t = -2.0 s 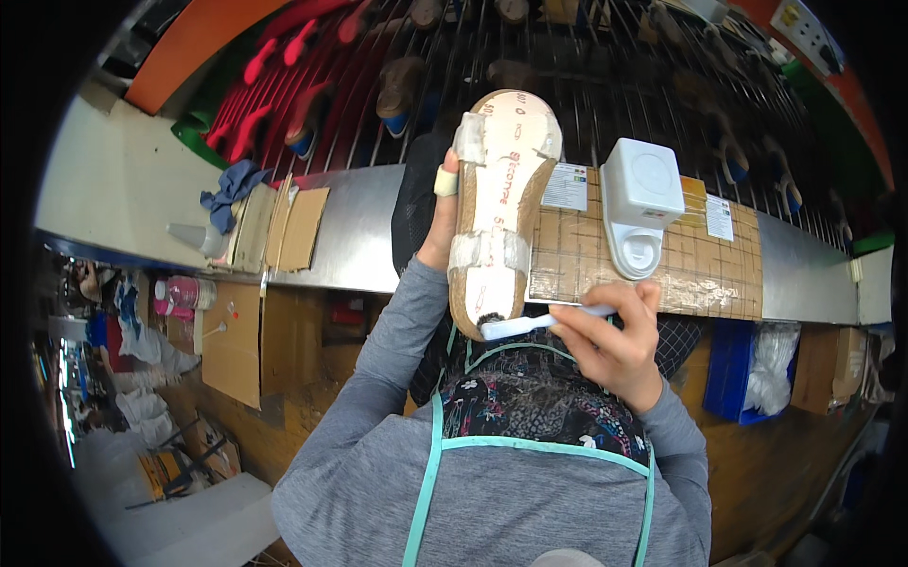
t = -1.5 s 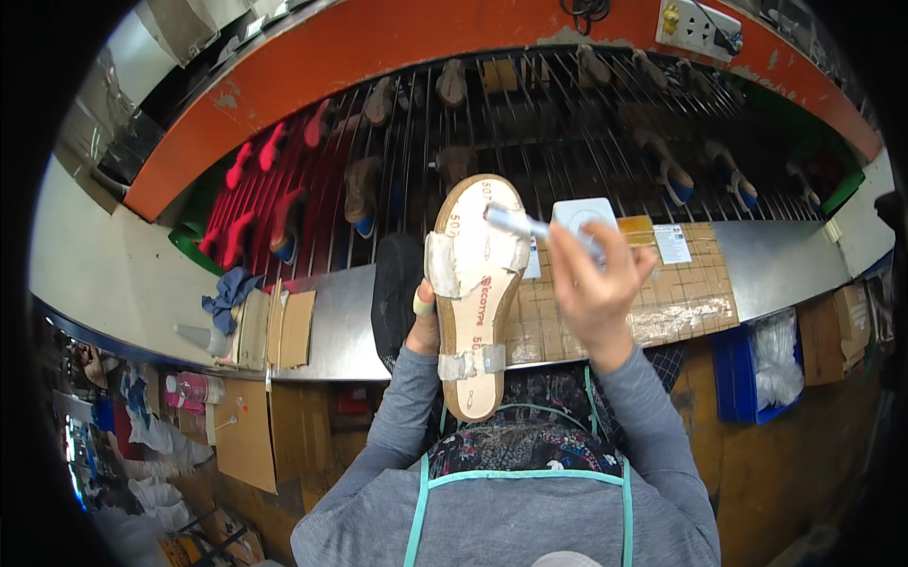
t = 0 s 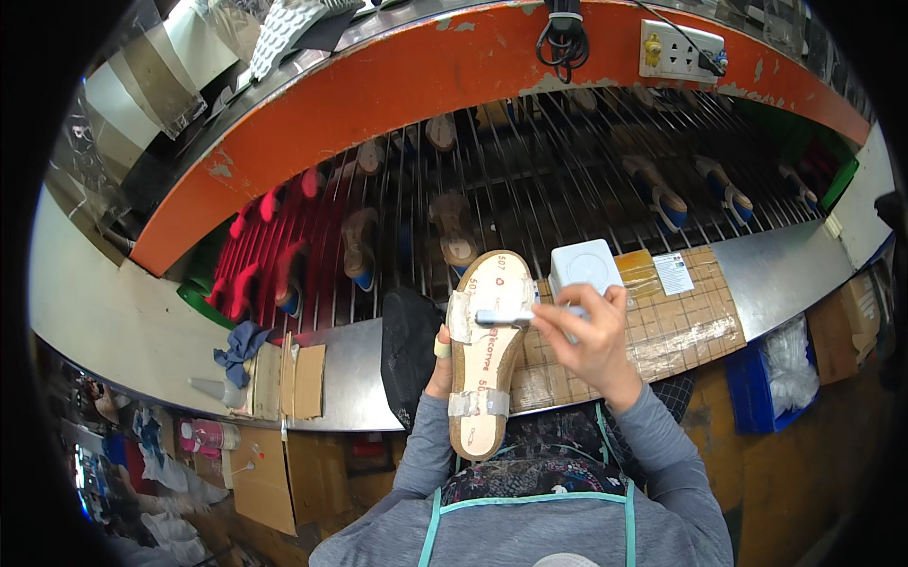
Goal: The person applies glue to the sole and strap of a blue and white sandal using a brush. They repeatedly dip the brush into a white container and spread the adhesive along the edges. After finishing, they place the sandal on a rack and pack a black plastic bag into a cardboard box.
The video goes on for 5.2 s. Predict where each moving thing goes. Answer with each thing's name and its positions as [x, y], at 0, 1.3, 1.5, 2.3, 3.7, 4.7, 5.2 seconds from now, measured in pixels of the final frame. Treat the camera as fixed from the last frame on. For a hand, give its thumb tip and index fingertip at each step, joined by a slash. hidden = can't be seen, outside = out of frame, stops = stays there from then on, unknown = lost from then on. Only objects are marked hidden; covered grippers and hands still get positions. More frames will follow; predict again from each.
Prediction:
white glue brush: [516, 316] [661, 266] [667, 217] [624, 200] hidden hidden [609, 345]
blue and white sandal: [487, 352] [593, 228] [612, 192] [531, 207] stops
blue and white sandal: [655, 191] [655, 191] [655, 191] [655, 191] [670, 212] [449, 370] [386, 363]
left hand: [437, 324]/[482, 300] [477, 336]/[523, 340] [487, 353]/[519, 354] [509, 355]/[539, 355] [547, 333]/[566, 335] [419, 363]/[487, 332] [349, 368]/[331, 312]
right hand: [540, 322]/[540, 310] [646, 249]/[647, 248] [643, 199]/[658, 207] [595, 222]/[609, 209] [715, 213]/[704, 202] [651, 364]/[650, 366] [625, 349]/[628, 344]

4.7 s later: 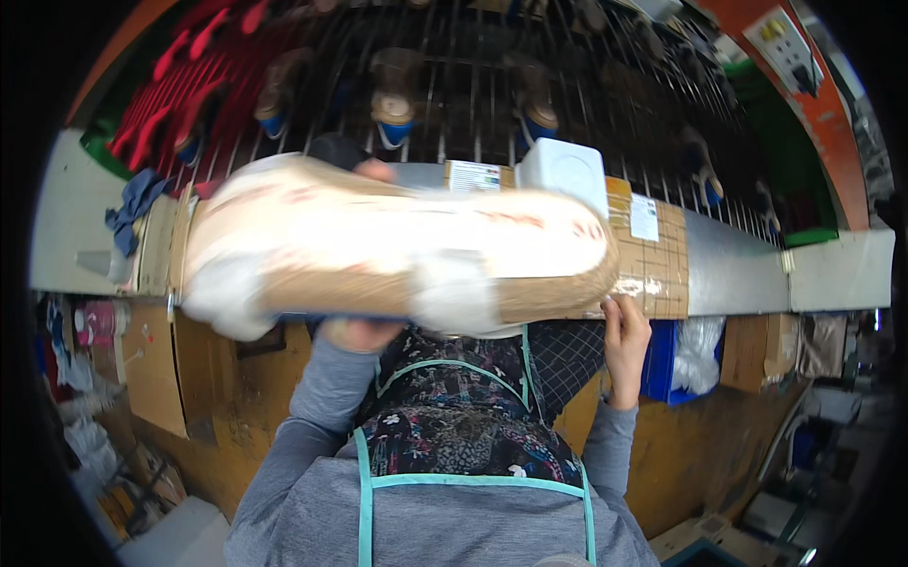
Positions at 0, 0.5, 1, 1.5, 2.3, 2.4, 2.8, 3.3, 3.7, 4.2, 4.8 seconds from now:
white glue brush: hidden [567, 262] [567, 270] [549, 251] [557, 163] [552, 171] [537, 189] [549, 216] [543, 271] [539, 214] [521, 229]
blue and white sandal: [397, 248] [312, 223] [406, 252] [477, 241] [465, 241] [465, 242] [463, 237] [472, 232] [452, 229] [455, 238] [449, 229]
left hand: [360, 233]/[453, 206] [252, 228]/[244, 138] [386, 233]/[357, 191] [474, 228]/[475, 204] [467, 238]/[470, 224] [465, 236]/[470, 222] [463, 226]/[468, 210] [472, 216]/[475, 196] [458, 209]/[451, 191] [459, 225]/[468, 214] [447, 212]/[455, 197]
right hand: [610, 300]/[605, 301] [584, 273]/[589, 269] [582, 279]/[570, 289] [566, 273]/[582, 250] [575, 191]/[590, 167] [571, 199]/[585, 175] [566, 214]/[575, 192] [587, 221]/[595, 195] [561, 278]/[567, 252] [564, 244]/[577, 219] [551, 249]/[558, 226]

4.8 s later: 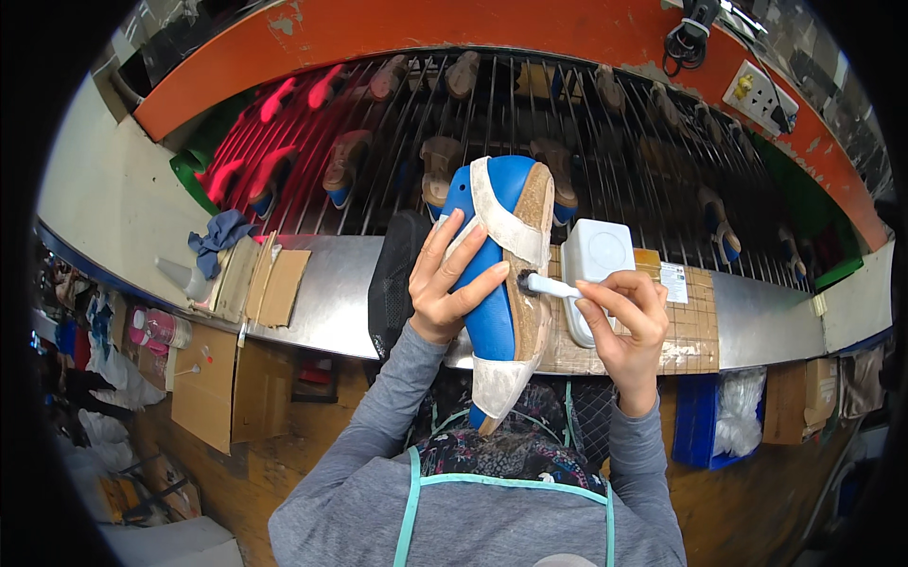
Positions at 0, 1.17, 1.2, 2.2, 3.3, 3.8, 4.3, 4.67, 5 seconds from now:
white glue brush: [556, 289] [559, 316] [557, 324] [537, 316] [555, 303] [555, 299] [548, 284] [554, 299] [562, 313]
blue and white sandal: [504, 288] [488, 273] [486, 275] [481, 268] [493, 259] [519, 276] [529, 279] [531, 305] [536, 325]
left hand: [502, 278]/[508, 264] [485, 255]/[471, 229] [483, 254]/[469, 228] [476, 247]/[458, 214] [481, 252]/[468, 210] [510, 283]/[498, 236] [521, 337]/[518, 288] [532, 383]/[546, 329] [530, 399]/[555, 350]
right hand: [580, 304]/[583, 285] [569, 333]/[573, 317] [568, 340]/[571, 323] [551, 330]/[556, 312] [569, 321]/[575, 304] [565, 312]/[570, 295] [558, 295]/[562, 277] [561, 308]/[564, 290] [570, 320]/[573, 303]

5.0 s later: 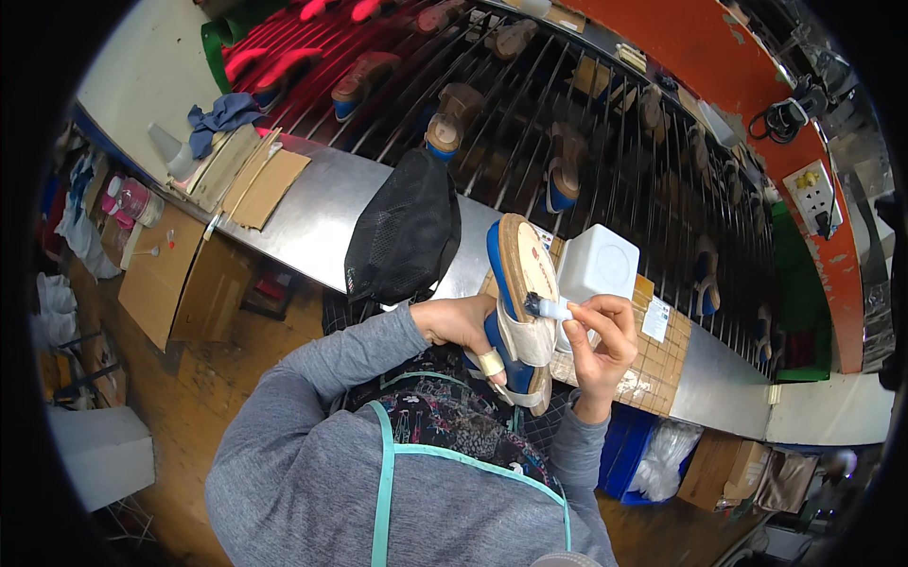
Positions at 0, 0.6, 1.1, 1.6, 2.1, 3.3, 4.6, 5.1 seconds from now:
white glue brush: [556, 310] [559, 311] [580, 342] [580, 342] [571, 340] [549, 275] [536, 276] [518, 310]
blue and white sandal: [521, 312] [522, 341] [479, 307] [442, 275] [479, 286] [509, 297] [491, 282] [492, 270]
left hand: [493, 385]/[529, 343] [483, 403]/[528, 379] [458, 374]/[509, 296] [384, 198]/[507, 240] [458, 222]/[498, 245] [501, 276]/[517, 273] [481, 246]/[501, 249] [484, 228]/[504, 229]
right hand: [561, 320]/[571, 305] [573, 307]/[576, 287] [584, 356]/[588, 350] [592, 357]/[595, 354] [581, 347]/[576, 345] [562, 295]/[574, 279] [548, 300]/[563, 285] [538, 331]/[546, 317]

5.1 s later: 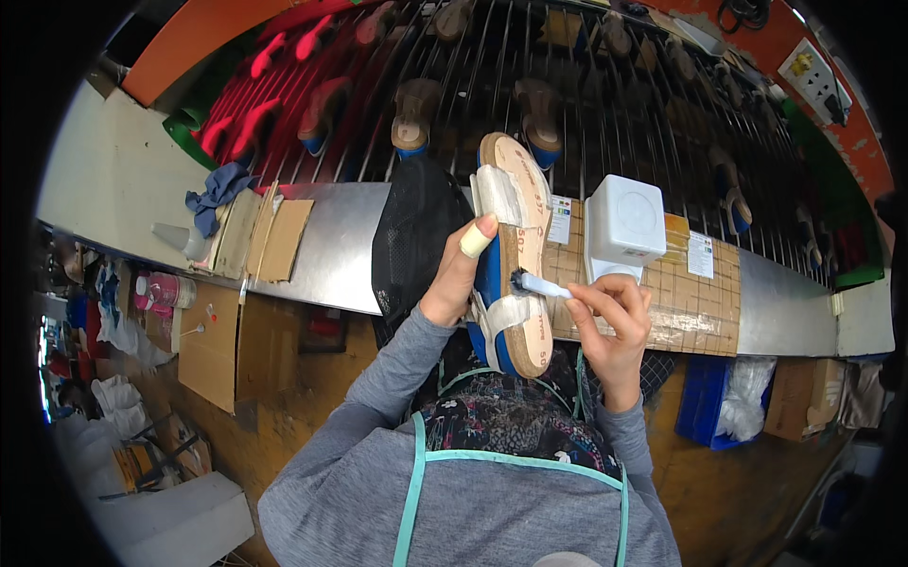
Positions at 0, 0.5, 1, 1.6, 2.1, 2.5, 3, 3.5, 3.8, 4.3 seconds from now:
white glue brush: [546, 288] [552, 312] [565, 276] [560, 324] [552, 314] [569, 330] [554, 329] [516, 340] [516, 344] [543, 284]
blue and white sandal: [511, 255] [515, 257] [518, 275] [492, 266] [489, 262] [499, 265] [506, 302] [496, 357] [494, 375] [501, 295]
left hand: [485, 217]/[513, 209] [493, 212]/[517, 204] [493, 219]/[527, 216] [477, 217]/[498, 220] [477, 214]/[498, 215] [484, 199]/[509, 209] [505, 216]/[551, 236] [512, 296]/[562, 345] [568, 319]/[593, 407] [481, 216]/[545, 234]
right hand: [572, 304]/[576, 288] [577, 323]/[583, 307] [585, 294]/[590, 281] [579, 339]/[584, 323] [575, 328]/[579, 311] [589, 339]/[592, 322] [575, 328]/[574, 313] [542, 332]/[532, 311] [542, 335]/[533, 317] [570, 299]/[570, 280]

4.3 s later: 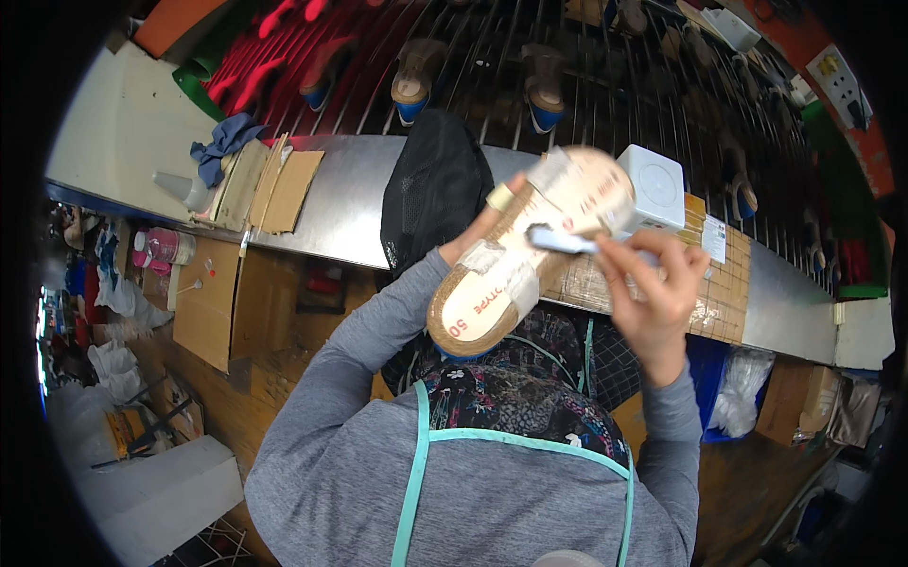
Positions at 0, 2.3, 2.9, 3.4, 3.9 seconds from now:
white glue brush: [570, 244] [713, 155] [744, 186] [766, 179] [766, 281]
blue and white sandal: [525, 252] [669, 133] [648, 110] stops
blue and white sandal: [736, 181] [736, 181] [722, 175] [731, 184] [682, 231]
left hand: [506, 173]/[569, 198] [509, 216]/[560, 230] [512, 213]/[562, 224] [516, 210]/[559, 221] [583, 253]/[610, 261]
right hand: [597, 262]/[599, 241] [669, 152]/[695, 162] [718, 183]/[735, 189] [745, 184]/[760, 194] [728, 297]/[734, 296]

